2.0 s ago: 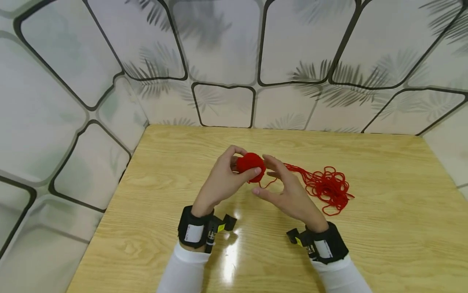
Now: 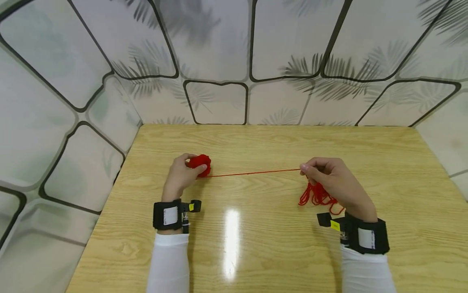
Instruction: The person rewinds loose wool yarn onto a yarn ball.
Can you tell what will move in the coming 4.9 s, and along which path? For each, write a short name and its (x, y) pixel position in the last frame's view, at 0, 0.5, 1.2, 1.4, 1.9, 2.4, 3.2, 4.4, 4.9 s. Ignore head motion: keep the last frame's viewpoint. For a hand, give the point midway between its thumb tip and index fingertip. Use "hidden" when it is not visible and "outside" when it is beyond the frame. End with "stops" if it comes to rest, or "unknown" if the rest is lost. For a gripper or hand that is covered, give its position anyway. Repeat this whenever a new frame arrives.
loose red yarn: (320, 192) (316, 191) (303, 193) (305, 194) (327, 200) (322, 199) (321, 203) (303, 212) (296, 232)
right hand: (302, 171) (281, 169) (294, 167) (312, 166) (338, 163) (317, 153) (302, 172) (270, 214) (291, 205)

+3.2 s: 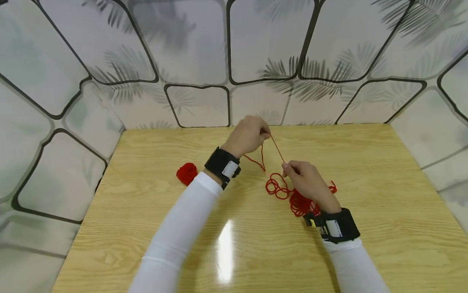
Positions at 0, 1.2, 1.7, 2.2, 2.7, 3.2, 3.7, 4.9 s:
loose red yarn: (301, 200) (285, 211) (278, 230) (278, 226) (277, 226) stops
left hand: (270, 136) (267, 130) (269, 129) (282, 138) (276, 141) (266, 156) (244, 150) (246, 155)
right hand: (283, 171) (253, 213) (274, 203) (276, 152) (275, 135) (265, 152) (290, 136) (295, 144)

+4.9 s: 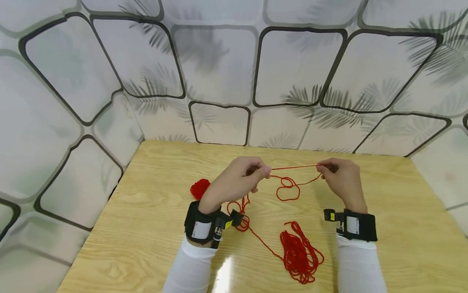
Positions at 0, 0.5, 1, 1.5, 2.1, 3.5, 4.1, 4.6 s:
loose red yarn: (296, 249) (303, 251) stops
left hand: (270, 175) (281, 182) (266, 181) (280, 188) (267, 177) (261, 148) (260, 147) (267, 152)
right hand: (315, 167) (277, 180) (317, 168) (280, 185) (316, 160) (279, 208) (276, 192) (263, 177)

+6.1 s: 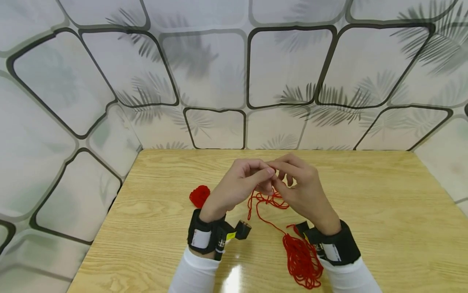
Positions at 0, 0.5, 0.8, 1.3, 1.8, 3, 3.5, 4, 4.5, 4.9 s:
left hand: (274, 175) (266, 176) (262, 175) (275, 182) (263, 179) (241, 155) (231, 149) (258, 158) (258, 187) (278, 178)
right hand: (269, 171) (288, 161) (302, 163) (271, 177) (294, 167) (294, 159) (331, 163) (266, 185) (313, 157) (280, 176)

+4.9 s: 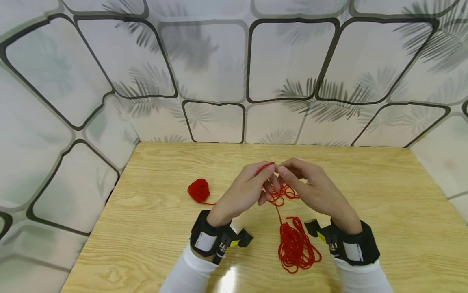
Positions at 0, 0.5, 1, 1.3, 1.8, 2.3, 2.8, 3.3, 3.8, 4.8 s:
loose red yarn: (295, 243) (296, 244) (296, 243) (296, 242) (296, 243) (295, 241) (297, 240) (298, 241) (311, 212) (300, 222)
left hand: (277, 174) (272, 159) (268, 154) (267, 167) (269, 160) (243, 146) (244, 161) (274, 171) (229, 150) (271, 168)
right hand: (279, 171) (273, 174) (282, 167) (283, 166) (267, 181) (294, 177) (315, 169) (283, 181) (322, 173) (297, 191)

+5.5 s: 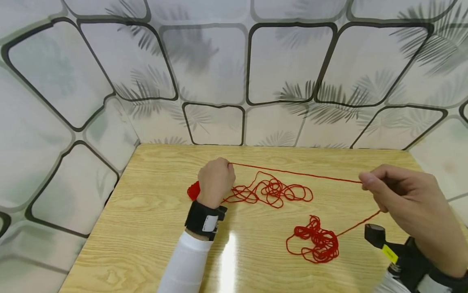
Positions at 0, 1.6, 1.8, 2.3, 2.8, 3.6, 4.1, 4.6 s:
loose red yarn: (310, 234) (333, 211) (329, 210) (274, 192) (289, 199) (287, 200) (291, 205) (296, 209)
left hand: (231, 170) (213, 154) (218, 159) unknown
right hand: (358, 181) (419, 216) (403, 216) (309, 223) (289, 200) (304, 199) (322, 203) (314, 197)

